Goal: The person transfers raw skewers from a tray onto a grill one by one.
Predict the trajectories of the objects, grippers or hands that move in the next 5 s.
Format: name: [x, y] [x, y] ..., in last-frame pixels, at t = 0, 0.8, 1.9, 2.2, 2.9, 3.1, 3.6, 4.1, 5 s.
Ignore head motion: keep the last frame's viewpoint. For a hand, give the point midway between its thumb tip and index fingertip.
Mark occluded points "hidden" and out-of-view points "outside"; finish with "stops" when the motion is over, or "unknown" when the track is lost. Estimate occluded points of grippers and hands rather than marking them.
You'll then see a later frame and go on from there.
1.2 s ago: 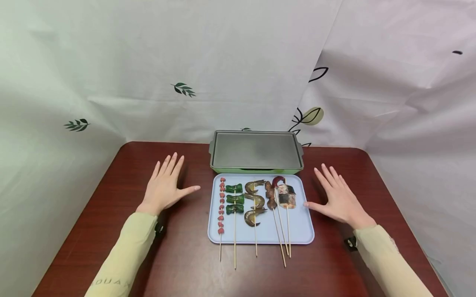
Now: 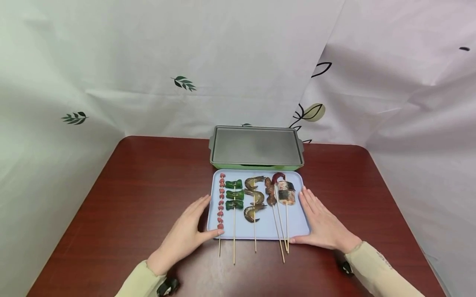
skewer of small red meat pieces: [221, 207] [221, 207] [220, 207] [220, 203] [222, 185] [220, 169] [219, 150] stops
left hand: [212, 216] [217, 247] [212, 249] [209, 249] [210, 227] [210, 208] [214, 181] [215, 178] [210, 175]

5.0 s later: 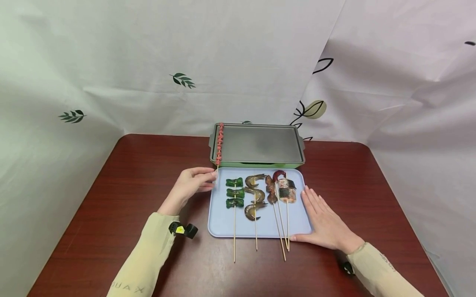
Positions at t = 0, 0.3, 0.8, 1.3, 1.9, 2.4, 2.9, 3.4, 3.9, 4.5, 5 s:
green pepper skewer: [235, 204] [235, 204] [235, 204] [235, 204] [235, 202] [234, 201] [235, 199] [241, 198] [245, 180] [234, 135] [233, 137]
left hand: [210, 174] [202, 180] [214, 202] [226, 220] [231, 225] [230, 224] [231, 224] [235, 225] [238, 209] [231, 158] [230, 153]

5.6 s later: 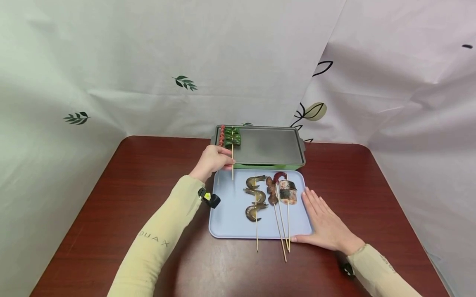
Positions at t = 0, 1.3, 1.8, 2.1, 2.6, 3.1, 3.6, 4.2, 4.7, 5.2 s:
left hand: [230, 158] [230, 153] [237, 180] [240, 199] [250, 222] [255, 230] [255, 231] [251, 230] [246, 228] [245, 229]

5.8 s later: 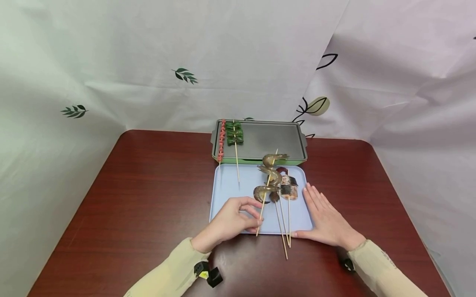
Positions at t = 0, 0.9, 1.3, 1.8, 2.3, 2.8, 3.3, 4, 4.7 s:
shrimp skewer: [267, 185] [268, 148] [262, 144] [256, 144] stops
left hand: [260, 218] [266, 172] [261, 161] [256, 163] [253, 167] [256, 164] [256, 164] [257, 172] [267, 205]

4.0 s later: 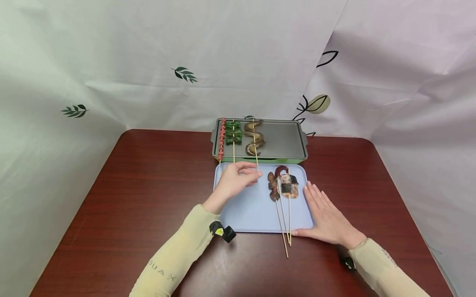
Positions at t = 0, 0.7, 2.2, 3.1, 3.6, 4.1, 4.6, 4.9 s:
brown meat skewer: [275, 200] [275, 200] [275, 199] [272, 200] [273, 196] [273, 186] [267, 154] [271, 133]
left hand: [257, 170] [267, 204] [277, 218] [272, 224] [272, 224] [272, 216] [265, 182] [271, 157]

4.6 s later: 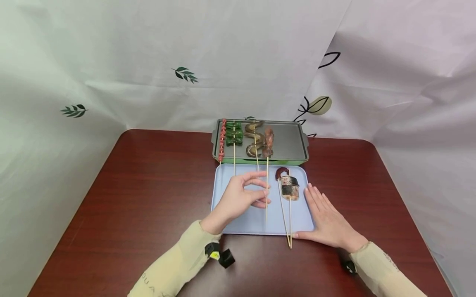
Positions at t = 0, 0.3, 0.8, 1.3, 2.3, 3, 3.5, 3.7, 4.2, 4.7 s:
brown meat skewer: [268, 156] [272, 134] [276, 134] [270, 141] stops
left hand: [266, 184] [272, 159] [276, 152] [269, 155] [274, 159] [281, 162] [283, 188] [281, 194] [278, 208] [282, 216]

